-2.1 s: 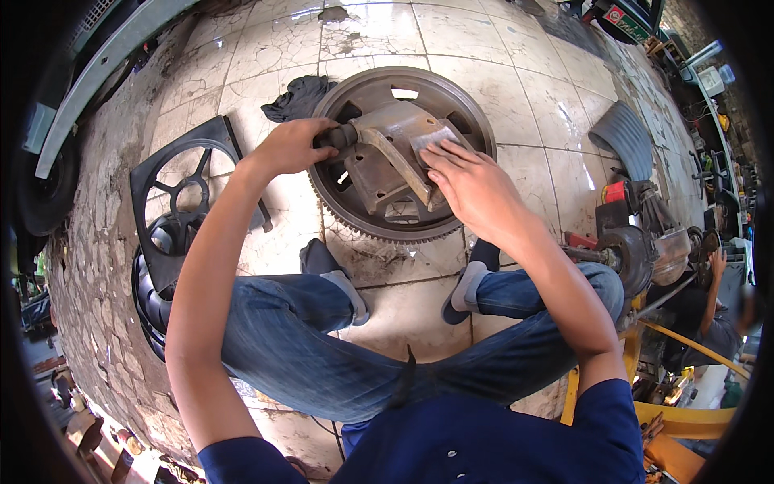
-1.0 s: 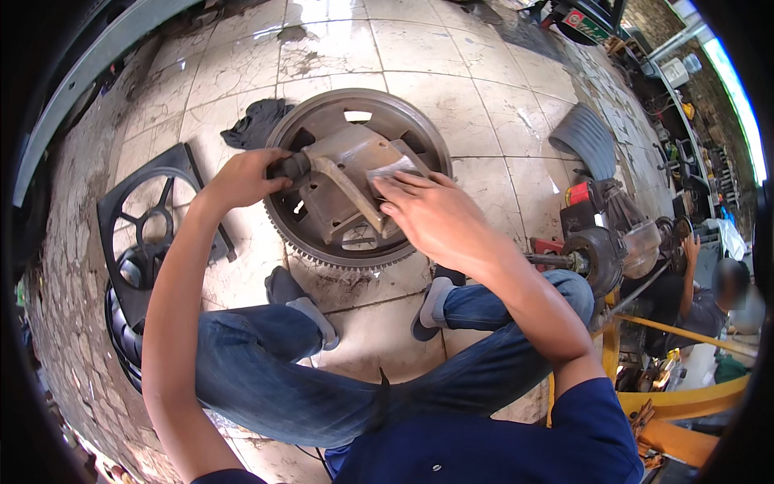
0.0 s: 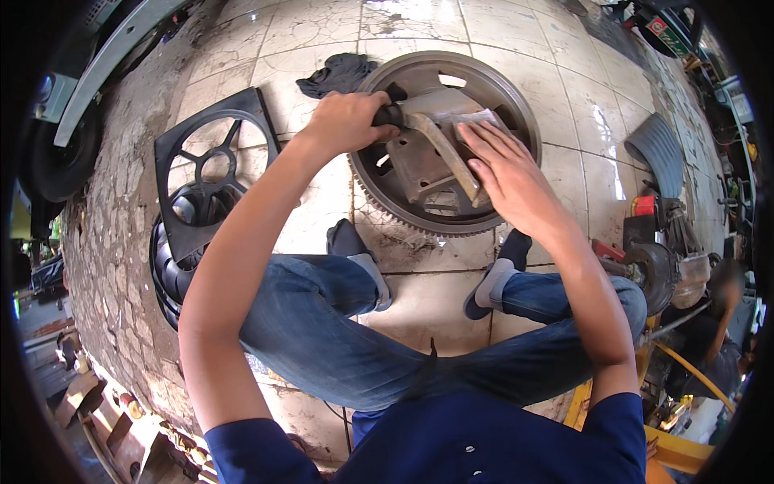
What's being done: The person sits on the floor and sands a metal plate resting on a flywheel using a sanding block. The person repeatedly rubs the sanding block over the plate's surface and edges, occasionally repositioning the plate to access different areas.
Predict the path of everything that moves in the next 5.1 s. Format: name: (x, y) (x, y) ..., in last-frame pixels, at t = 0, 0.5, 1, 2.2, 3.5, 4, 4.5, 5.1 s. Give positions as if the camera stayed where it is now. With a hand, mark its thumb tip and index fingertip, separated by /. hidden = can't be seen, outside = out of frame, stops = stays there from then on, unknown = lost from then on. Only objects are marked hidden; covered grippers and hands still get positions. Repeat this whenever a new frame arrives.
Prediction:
gray sandpaper piece: (476, 127) (475, 129) (477, 138) (492, 145) (484, 147) (478, 139) (480, 150) (479, 141)
left hand: (396, 134)/(382, 105) (366, 145)/(378, 108) (345, 134)/(379, 102) (346, 136)/(358, 105) (349, 131)/(379, 110) (348, 135)/(380, 110) (346, 133)/(378, 111) (340, 128)/(373, 106)
right hand: (473, 161)/(466, 128) (472, 162)/(464, 134) (463, 183)/(460, 151) (494, 199)/(480, 158) (484, 211)/(472, 156) (478, 211)/(469, 152) (479, 220)/(470, 158) (476, 214)/(468, 146)

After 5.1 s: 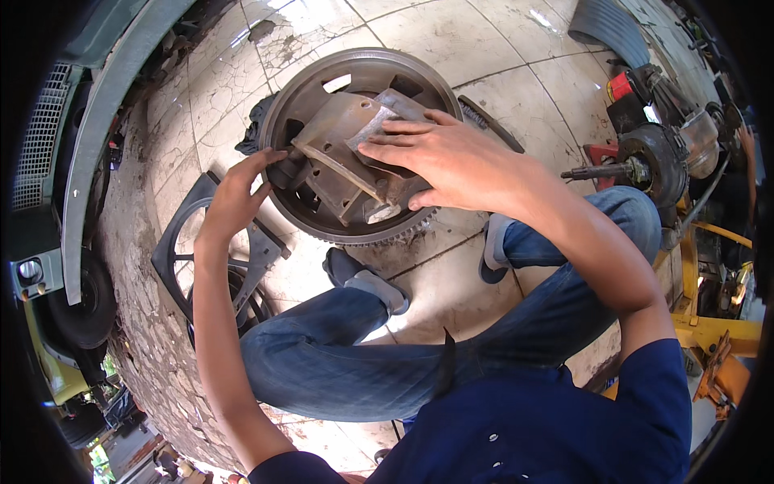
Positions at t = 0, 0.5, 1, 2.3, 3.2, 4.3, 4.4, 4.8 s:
gray sandpaper piece: (376, 133) (388, 137) (381, 126) (380, 123) (391, 132) (446, 123) (466, 137) (435, 135)
rusty metal plate with holes and bushing: (348, 148) (352, 143) (352, 138) (347, 150) (363, 145) (376, 148) (370, 148) (366, 148)
left hand: (265, 187)/(280, 154) (269, 180)/(271, 150) (279, 179)/(275, 149) (279, 153)/(273, 132) (333, 174)/(341, 130) (348, 139)/(362, 119) (344, 139)/(360, 118) (348, 142)/(356, 125)
right hand: (414, 203)/(366, 146) (422, 210)/(375, 145) (414, 189)/(373, 137) (414, 200)/(367, 136) (437, 212)/(371, 142) (482, 149)/(444, 134) (499, 141)/(464, 125) (458, 156)/(424, 127)

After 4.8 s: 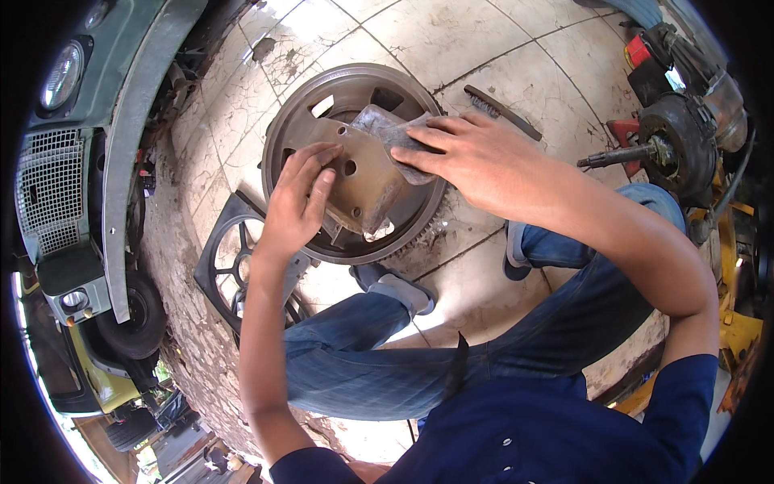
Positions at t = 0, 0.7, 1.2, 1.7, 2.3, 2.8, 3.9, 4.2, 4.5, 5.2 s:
gray sandpaper piece: (415, 150) (410, 143) (435, 113) (417, 113) (422, 130) (379, 180) (393, 171) (394, 164) (388, 177) (391, 163)
left hand: (331, 170)/(337, 151) (334, 168)/(346, 149) (332, 169)/(344, 151) (326, 168)/(336, 146) (301, 165)/(302, 134) (291, 159)/(302, 145) (281, 212)/(281, 177) stops
right hand: (443, 167)/(401, 144) (443, 163)/(398, 143) (473, 121)/(424, 103) (465, 130)/(409, 108) (466, 145)/(411, 120) (423, 191)/(368, 172) (431, 193)/(388, 181) (440, 186)/(382, 181) (433, 192)/(384, 186) (439, 179)/(385, 178)

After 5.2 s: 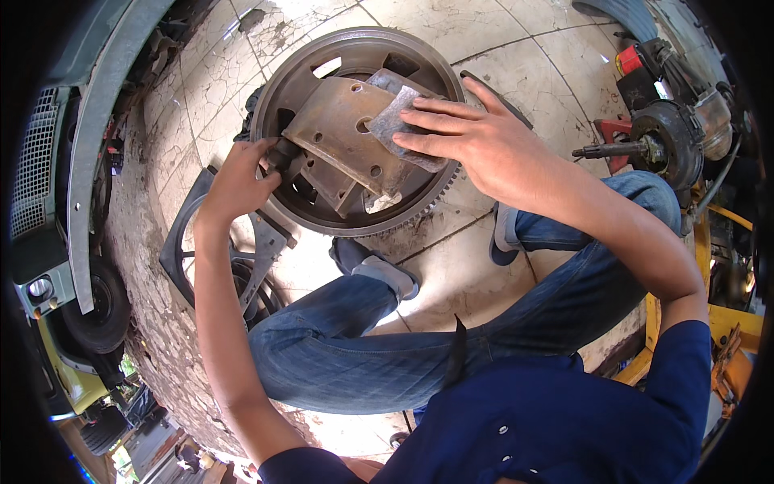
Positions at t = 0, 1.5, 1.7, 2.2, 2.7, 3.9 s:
gray sandpaper piece: (408, 128) (406, 129) (405, 129) (404, 129) (383, 154) (383, 152)
left hand: (271, 176)/(272, 140) (274, 171)/(274, 139) (274, 170)/(274, 139) (290, 172)/(282, 125) (292, 167)/(283, 126) (305, 172)/(341, 160)
right hand: (455, 149)/(400, 143) (443, 153)/(399, 134) (451, 150)/(400, 137) (431, 171)/(398, 139) (420, 200)/(386, 168) (419, 199)/(387, 178)

